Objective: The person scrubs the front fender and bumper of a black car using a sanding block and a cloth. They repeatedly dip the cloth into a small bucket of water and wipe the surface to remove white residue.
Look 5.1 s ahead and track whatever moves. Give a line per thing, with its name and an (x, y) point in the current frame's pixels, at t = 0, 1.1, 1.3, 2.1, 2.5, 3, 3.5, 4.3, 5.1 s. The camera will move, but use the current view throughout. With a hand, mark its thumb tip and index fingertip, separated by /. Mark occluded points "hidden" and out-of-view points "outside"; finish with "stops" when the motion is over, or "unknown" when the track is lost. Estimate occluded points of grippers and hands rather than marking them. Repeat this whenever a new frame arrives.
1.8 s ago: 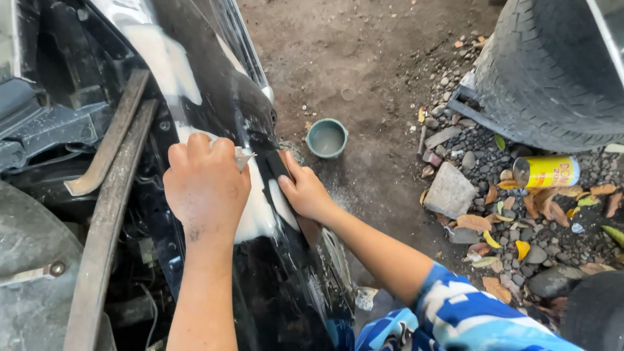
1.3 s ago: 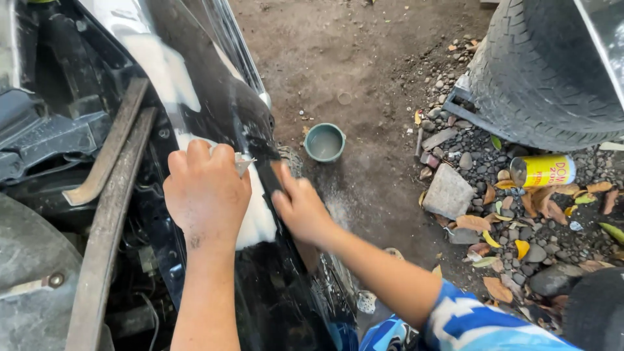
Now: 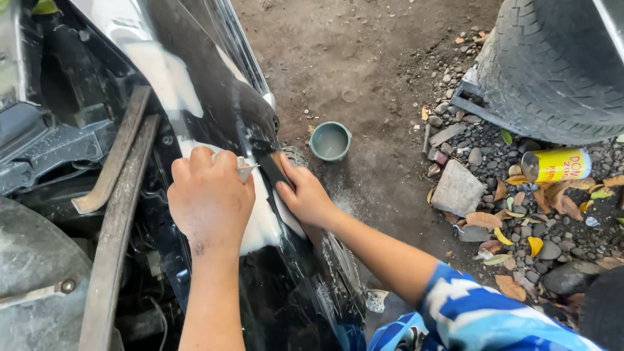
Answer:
wooden sanding block with dark sandpaper: (280, 175) (297, 219) (291, 193) (294, 190) (287, 185) (283, 185) (288, 171) (288, 206) (313, 247)
right hand: (279, 187)/(284, 153) (296, 237)/(298, 196) (290, 208)/(296, 173) (293, 206)/(300, 172) (286, 198)/(296, 165) (282, 200)/(291, 162) (282, 173)/(288, 154) (290, 228)/(297, 185) (312, 267)/(317, 222)

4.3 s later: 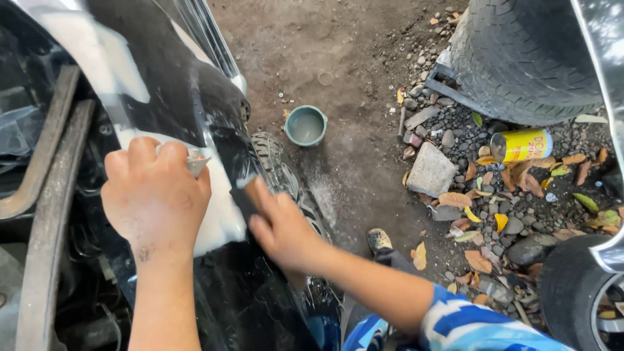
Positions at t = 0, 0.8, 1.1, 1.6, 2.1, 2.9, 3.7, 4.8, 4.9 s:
wooden sanding block with dark sandpaper: (253, 202) (280, 243) (270, 232) (269, 221) (256, 168) (240, 182) (259, 198) (274, 213) (266, 179)
left hand: (193, 163)/(182, 164) (194, 172)/(184, 165) (196, 170)/(184, 167) (199, 174)/(185, 166) (198, 171)/(184, 172) (203, 170)/(188, 169) (200, 171)/(187, 171) (201, 173)/(188, 173) (200, 181)/(186, 172)
right hand: (255, 224)/(261, 179) (279, 264)/(282, 217) (276, 243)/(282, 198) (274, 234)/(275, 188) (251, 178)/(257, 142) (241, 200)/(250, 158) (260, 213)/(267, 170) (273, 228)/(281, 188) (264, 195)/(272, 161)

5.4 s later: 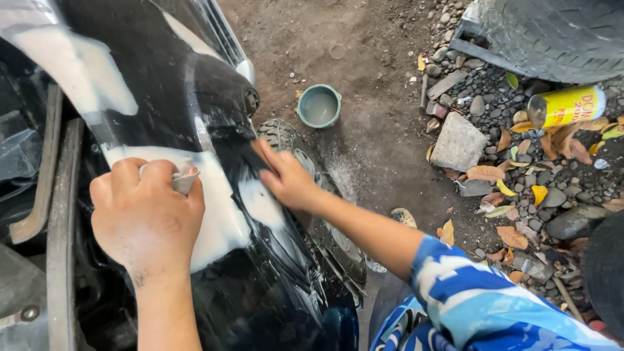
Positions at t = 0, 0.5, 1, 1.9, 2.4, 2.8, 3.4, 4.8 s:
wooden sanding block with dark sandpaper: (261, 161) (270, 202) (279, 228) (335, 219) (348, 248) (342, 226) (340, 236) (375, 226)
grey-white cloth: (182, 179) (185, 180) (189, 170) (192, 179) (187, 190) (175, 193) (179, 211) hidden
left hand: (188, 181)/(174, 182) (189, 180)/(174, 182) (193, 175)/(177, 178) (191, 180)/(171, 180) (190, 199)/(168, 185) (178, 196)/(160, 188) (183, 207)/(160, 209) (224, 146)/(223, 151)
right hand: (262, 177)/(262, 139) (278, 219)/(270, 178) (289, 244)/(281, 203) (336, 194)/(325, 206) (340, 227)/(338, 225) (340, 208)/(339, 210) (335, 216)/(332, 220) (371, 199)/(363, 208)

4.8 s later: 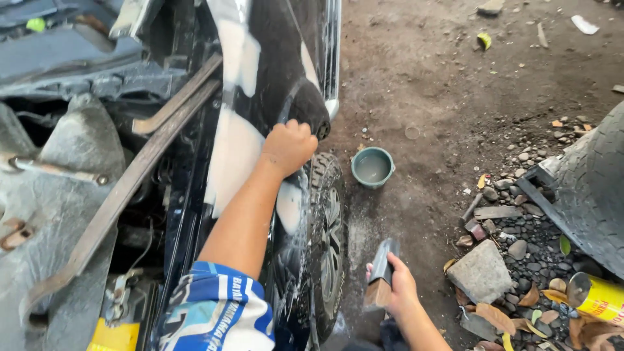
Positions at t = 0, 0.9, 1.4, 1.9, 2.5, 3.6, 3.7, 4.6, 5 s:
wooden sanding block with dark sandpaper: (381, 275) (356, 282) (345, 297) (330, 313) (333, 321) (323, 298) (324, 296) (334, 324) (336, 320)
grey-white cloth: hidden (257, 288) hidden hidden (270, 336) (252, 296) (252, 298) (270, 296) (295, 270)
left hand: (305, 145)/(302, 149) (273, 339)/(284, 320) (278, 334)/(277, 327) (269, 326)/(273, 321) (260, 329)/(266, 327) (274, 331)/(275, 326) (275, 334)/(277, 328) (296, 330)/(298, 310) (323, 286)/(323, 273)
right hand: (390, 250)/(378, 254) (364, 262)/(357, 264) (348, 277)/(338, 277) (332, 299)/(336, 292) (335, 305)/(338, 299) (326, 280)/(328, 272) (325, 280)/(328, 270) (336, 309)/(335, 305) (339, 303)/(333, 302)

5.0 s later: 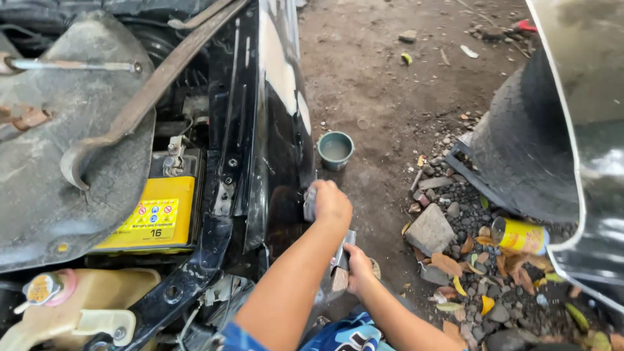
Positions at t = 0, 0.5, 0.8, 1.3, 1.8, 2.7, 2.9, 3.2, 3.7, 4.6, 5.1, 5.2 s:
wooden sanding block with dark sandpaper: (342, 261) (374, 252) (398, 215) (421, 182) (379, 121) (367, 115) (363, 112) (383, 129) (369, 136) (388, 141) (398, 144) (400, 145)
grey-white cloth: (311, 203) (322, 142) (328, 109) (329, 120) (318, 113) (293, 128) (276, 147) (322, 133) (397, 106) (316, 113) outside outside
left hand: (339, 210)/(335, 203) (328, 134)/(325, 135) (329, 122)/(327, 124) (334, 129)/(326, 125) (325, 111)/(316, 115) (306, 132)/(296, 128) (284, 143)/(276, 142) (329, 133)/(321, 134) (401, 103)/(388, 112) (329, 118)/(318, 107) outside (347, 10)/(343, 10)
right hand: (343, 245)/(337, 247) (377, 229)/(369, 238) (403, 200)/(394, 207) (428, 165)/(419, 170) (383, 110)/(376, 114) (364, 107)/(361, 111) (361, 102)/(358, 106) (377, 120)/(374, 125) (376, 131)/(366, 135) unknown

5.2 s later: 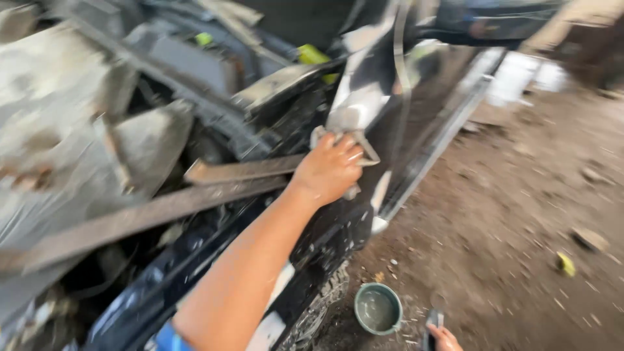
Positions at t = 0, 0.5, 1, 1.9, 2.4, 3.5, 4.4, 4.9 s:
wooden sanding block with dark sandpaper: (433, 330) outside outside outside outside (345, 294) (323, 224) (345, 163)
grey-white cloth: (346, 144) (322, 216) (318, 232) (308, 267) (322, 268) (292, 206) stops
left hand: (350, 175)/(348, 171) (294, 233)/(304, 230) (278, 229)/(293, 217) (290, 281)/(306, 265) (317, 273)/(319, 270) (279, 221)/(288, 195) (275, 224)/(284, 197) (276, 220)/(282, 197)
right hand: (428, 325)/(428, 325) outside outside outside outside (343, 275)/(374, 247) (324, 227)/(341, 191) (340, 186)/(356, 149)

